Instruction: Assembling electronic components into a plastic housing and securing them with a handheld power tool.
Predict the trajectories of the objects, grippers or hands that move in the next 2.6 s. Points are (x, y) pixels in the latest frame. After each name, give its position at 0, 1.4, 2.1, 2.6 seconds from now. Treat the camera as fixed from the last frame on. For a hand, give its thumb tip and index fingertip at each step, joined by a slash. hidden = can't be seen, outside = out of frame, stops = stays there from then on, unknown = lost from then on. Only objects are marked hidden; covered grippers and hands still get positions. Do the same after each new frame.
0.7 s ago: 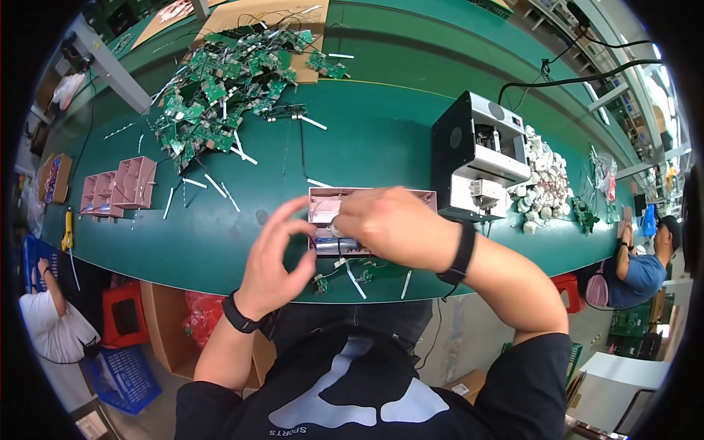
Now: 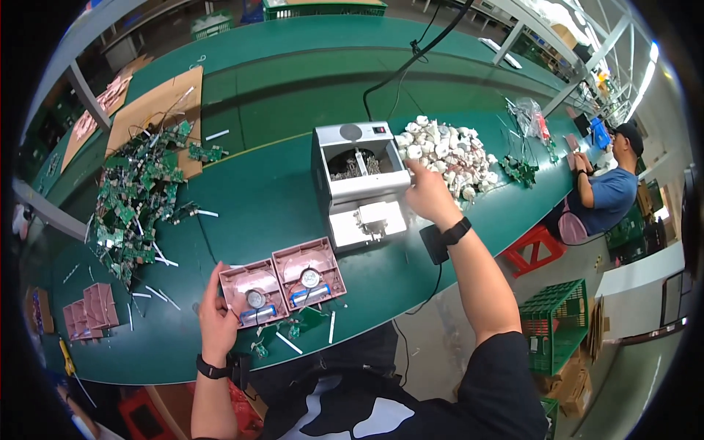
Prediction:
black electric screwdriver: hidden (452, 174) (376, 262) (376, 261)
left hand: (242, 299)/(220, 265) (258, 303)/(230, 276) stops
right hand: (405, 183)/(404, 163) (449, 147)/(438, 147) (345, 262)/(354, 226) (361, 260)/(361, 220)

